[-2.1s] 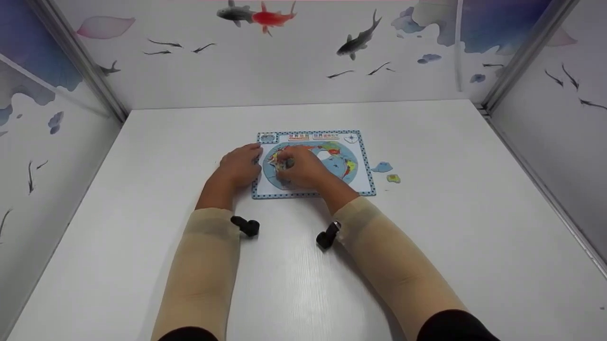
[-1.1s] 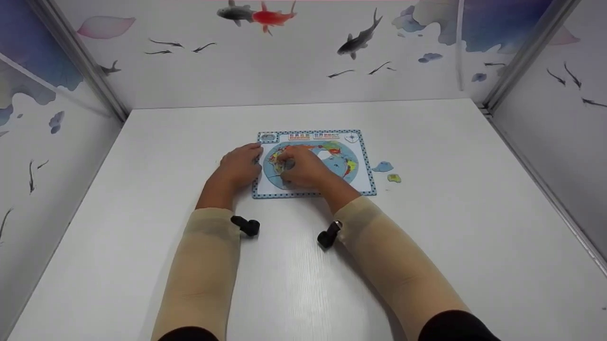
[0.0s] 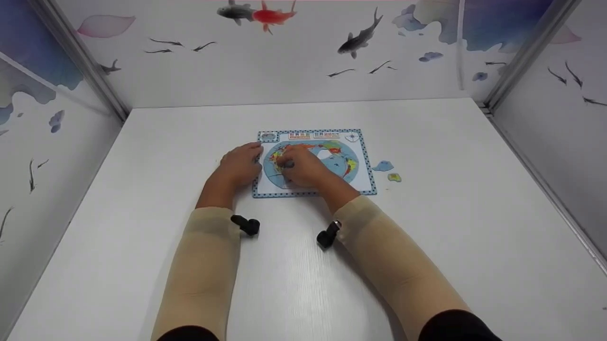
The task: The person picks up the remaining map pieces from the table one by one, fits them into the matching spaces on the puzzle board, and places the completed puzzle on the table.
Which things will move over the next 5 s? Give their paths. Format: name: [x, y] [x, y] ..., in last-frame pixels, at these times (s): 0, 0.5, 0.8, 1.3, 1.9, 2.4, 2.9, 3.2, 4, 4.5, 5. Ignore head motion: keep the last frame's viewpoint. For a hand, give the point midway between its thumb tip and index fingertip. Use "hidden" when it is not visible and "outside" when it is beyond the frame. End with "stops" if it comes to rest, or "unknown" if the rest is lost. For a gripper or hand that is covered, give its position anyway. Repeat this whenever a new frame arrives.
right hand: [284, 168] [282, 169] [282, 169] [282, 164] [307, 140] [353, 137] [378, 142] [384, 147] [392, 163] [391, 164] [390, 168]

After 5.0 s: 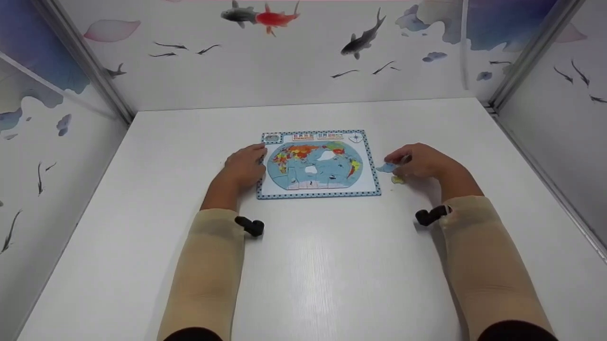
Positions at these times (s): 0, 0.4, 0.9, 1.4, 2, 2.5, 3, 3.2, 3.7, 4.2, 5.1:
light blue ocean puzzle piece: [387, 168] [386, 166] [386, 159] [386, 160] [385, 160] [385, 158] [379, 155] [375, 153] [360, 146] [342, 146] [328, 149]
right hand: [394, 168] [394, 167] [395, 160] [395, 161] [392, 163] [391, 161] [385, 157] [380, 155] [366, 148] [349, 146] [336, 149]

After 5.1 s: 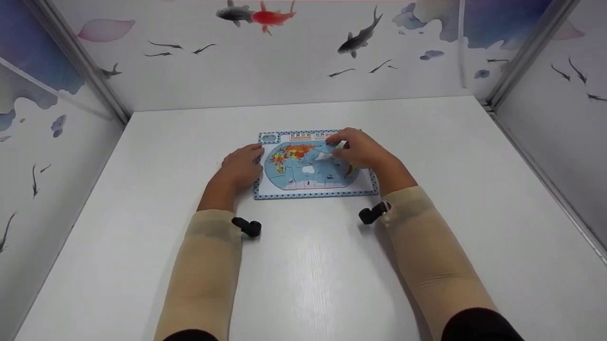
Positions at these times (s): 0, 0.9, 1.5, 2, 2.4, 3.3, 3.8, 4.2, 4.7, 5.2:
right hand: [333, 149] [332, 156] [329, 154] [330, 155] [330, 155] [331, 156] [336, 150] [340, 148] [366, 148] [383, 156]

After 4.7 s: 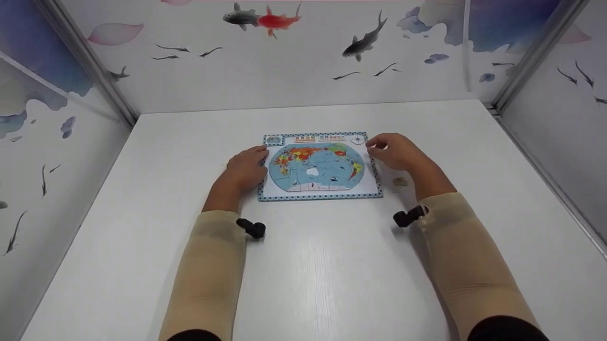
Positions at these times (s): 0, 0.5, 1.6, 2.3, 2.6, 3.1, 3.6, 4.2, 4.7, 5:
yellow-green Australia puzzle piece: [400, 181] [400, 181] [400, 181] [400, 181] [400, 181] [396, 179] [386, 177] [366, 170] [343, 162] [327, 162]
right hand: [371, 151] [387, 158] [404, 180] [404, 184] [404, 184] [400, 183] [390, 180] [369, 175] [345, 166] [331, 165]

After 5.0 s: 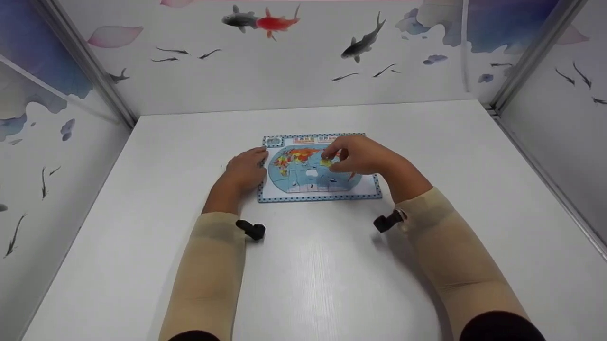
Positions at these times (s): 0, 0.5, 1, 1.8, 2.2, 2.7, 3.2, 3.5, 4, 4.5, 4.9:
yellow-green Australia puzzle piece: [326, 163] [312, 161] [312, 167] [312, 172] stops
right hand: [330, 166] [317, 164] [318, 171] [317, 175] [317, 175] [317, 175] [317, 174] [317, 174] [317, 174] [319, 169] [334, 149]

